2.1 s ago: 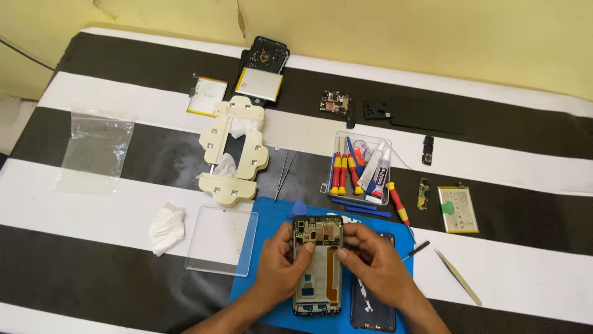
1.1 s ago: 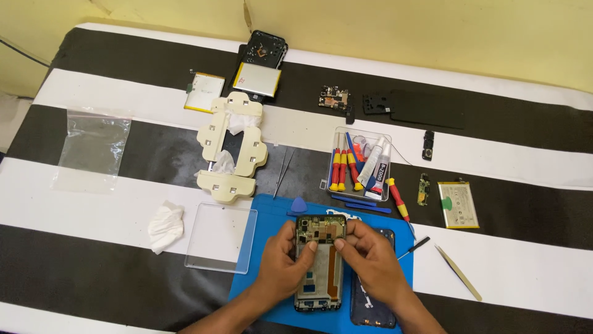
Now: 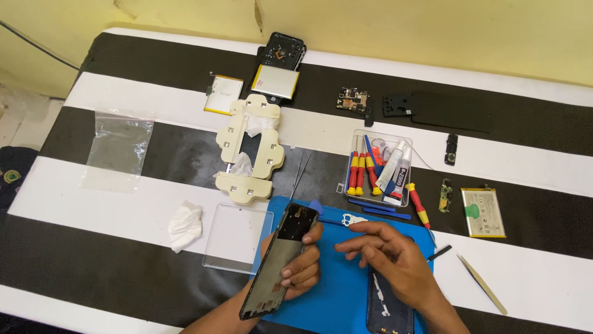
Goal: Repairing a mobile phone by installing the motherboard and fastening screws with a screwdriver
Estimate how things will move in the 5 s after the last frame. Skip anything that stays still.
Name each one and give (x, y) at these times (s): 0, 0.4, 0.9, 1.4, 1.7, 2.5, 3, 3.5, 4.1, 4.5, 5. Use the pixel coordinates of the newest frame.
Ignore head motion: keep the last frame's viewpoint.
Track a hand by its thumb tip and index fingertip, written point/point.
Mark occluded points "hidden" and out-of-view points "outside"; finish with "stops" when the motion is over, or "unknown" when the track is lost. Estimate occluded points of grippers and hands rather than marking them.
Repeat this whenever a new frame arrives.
open phone chassis with motherboard: (279, 262) (313, 267) (327, 260) (331, 265) stops
left hand: (300, 231)/(304, 242) (306, 236)/(319, 223) (320, 242)/(321, 235) (326, 256)/(328, 245) (329, 255)/(327, 246) (329, 250)/(329, 243) (328, 249)/(327, 245) (328, 249)/(328, 242) (330, 252)/(331, 243) (330, 247)/(334, 237) (330, 245)/(335, 234)
right hand: (364, 247)/(349, 226) (364, 250)/(350, 229) (349, 252)/(340, 242) (352, 253)/(349, 255) (352, 254)/(345, 251) (356, 257)/(347, 251) (353, 252)/(343, 244) (354, 257)/(340, 242) (350, 252)/(338, 242) stops

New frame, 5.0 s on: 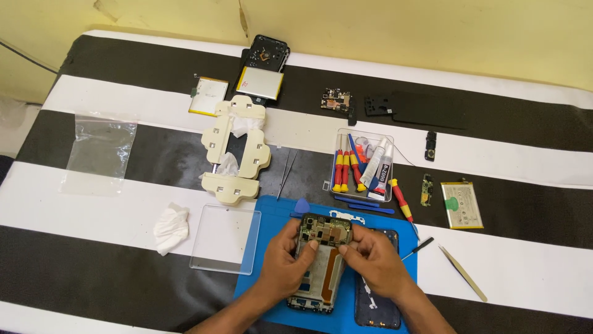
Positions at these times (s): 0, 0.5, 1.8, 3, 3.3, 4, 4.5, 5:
open phone chassis with motherboard: (319, 263) (322, 266) (327, 267) (327, 275) (331, 281) (330, 282) (323, 290) (319, 285)
left hand: (316, 240)/(320, 229) (319, 242)/(322, 233) (319, 238)/(322, 232) (325, 252)/(320, 250) (333, 265)/(325, 263) (331, 271)/(323, 265) (331, 271)/(319, 270) (328, 262)/(324, 258)
right hand: (339, 246)/(326, 236) (337, 245)/(326, 237) (343, 238)/(330, 236) (351, 241)/(336, 225) (348, 244)/(345, 247) (346, 247)/(345, 246) (348, 250)/(353, 257) (363, 236)/(350, 231)

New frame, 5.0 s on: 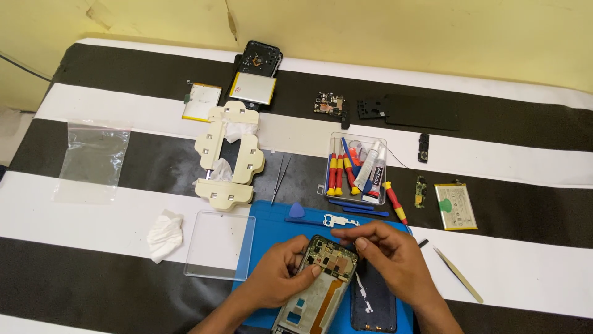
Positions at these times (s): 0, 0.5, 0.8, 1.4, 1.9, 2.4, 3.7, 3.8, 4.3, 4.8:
open phone chassis with motherboard: (314, 290) (314, 277) (319, 280) (320, 281) (323, 290) (322, 292) (321, 299) (320, 300) (323, 298) (308, 274)
left hand: (322, 267)/(319, 263) (313, 249)/(312, 247) (321, 255)/(313, 256) (323, 258)/(315, 259) (329, 278)/(318, 274) (329, 278)/(320, 273) (330, 282)/(314, 280) (330, 283)/(321, 281) (332, 282)/(322, 278) (303, 246)/(303, 241)
right hand: (357, 241)/(344, 236) (346, 250)/(337, 226) (335, 250)/(331, 222) (333, 252)/(331, 235) (334, 254)/(327, 248) (333, 253)/(329, 251) (335, 261)/(327, 251) (331, 262)/(325, 253) (347, 257)/(330, 248) (362, 237)/(348, 229)

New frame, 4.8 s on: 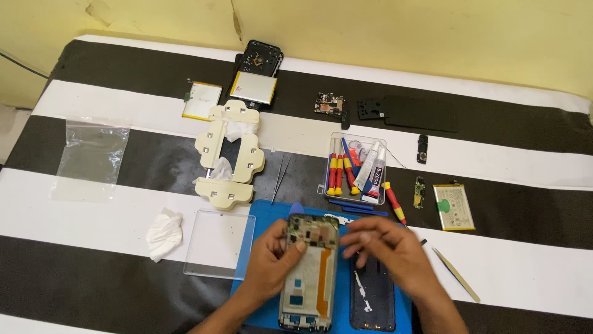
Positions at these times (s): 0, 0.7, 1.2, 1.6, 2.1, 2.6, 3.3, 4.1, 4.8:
open phone chassis with motherboard: (309, 273) (314, 256) stops
thin silver metal strip bracket: (362, 292) (362, 292) (362, 292) (362, 292) (370, 294) (372, 290) (380, 287) stops
left hand: (304, 245)/(303, 240) (310, 236)/(313, 229) (308, 231)/(312, 225) stops
right hand: (362, 236)/(348, 228) (391, 261)/(380, 261) (369, 278)/(369, 278) (362, 282)/(359, 269) (358, 283)/(355, 274) (362, 284)/(359, 277) (376, 268)/(372, 269) (380, 267)/(376, 264) (376, 265)/(376, 264)

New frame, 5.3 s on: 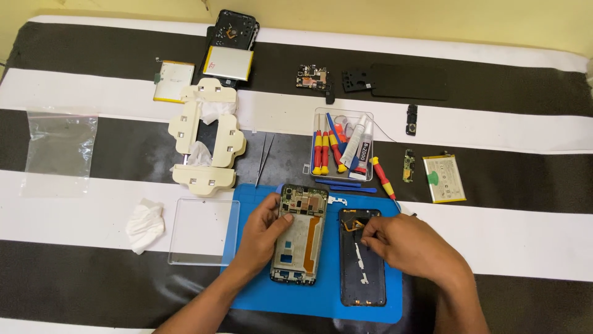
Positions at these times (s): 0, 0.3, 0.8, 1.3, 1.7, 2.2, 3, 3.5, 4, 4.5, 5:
open phone chassis with motherboard: (299, 234) (300, 234) (302, 244) (316, 242) (327, 246) (326, 248) (308, 246) (296, 270) (302, 256) (301, 256) (276, 246)
left hand: (291, 215)/(294, 211) (293, 218)/(297, 210) (300, 223)/(300, 216) (301, 230)/(307, 221) (310, 230)/(310, 227) (311, 234)/(302, 235) (291, 213)/(288, 190) (291, 229)/(310, 222) (300, 232)/(310, 210) (300, 232)/(309, 211) (272, 218)/(284, 201)
right hand: (366, 242)/(366, 242) (370, 221)/(367, 222) (332, 228)/(325, 223) (332, 221)/(327, 212) (330, 226)/(318, 215) (326, 229)/(318, 225) (388, 197)/(375, 192) (319, 247)/(310, 222) (327, 237)/(323, 216) (371, 204)/(369, 194) (351, 209)/(349, 193)

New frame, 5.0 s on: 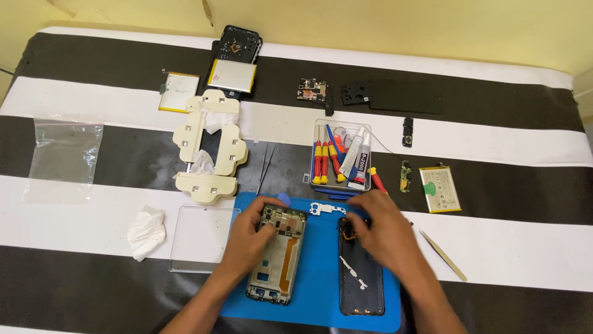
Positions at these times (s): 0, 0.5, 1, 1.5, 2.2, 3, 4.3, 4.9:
open phone chassis with motherboard: (276, 254) (296, 275) (301, 272) (299, 267) (297, 268) (298, 265) (300, 267) (303, 269)
silver camera cover bracket: (327, 209) (322, 209) (325, 205) (298, 222) (295, 226) (299, 225) (302, 227) (306, 230)
left hand: (273, 225)/(284, 209) (293, 244)/(304, 222) (301, 246)/(315, 222) (300, 242)/(311, 216) (299, 245)/(312, 215) (302, 234)/(311, 216) stops
right hand: (350, 217)/(348, 203) (331, 214)/(328, 200) (341, 216)/(340, 209) (316, 236)/(312, 223) (317, 238)/(311, 230) (327, 229)/(324, 215) (330, 228)/(323, 223) (314, 234)/(312, 222)

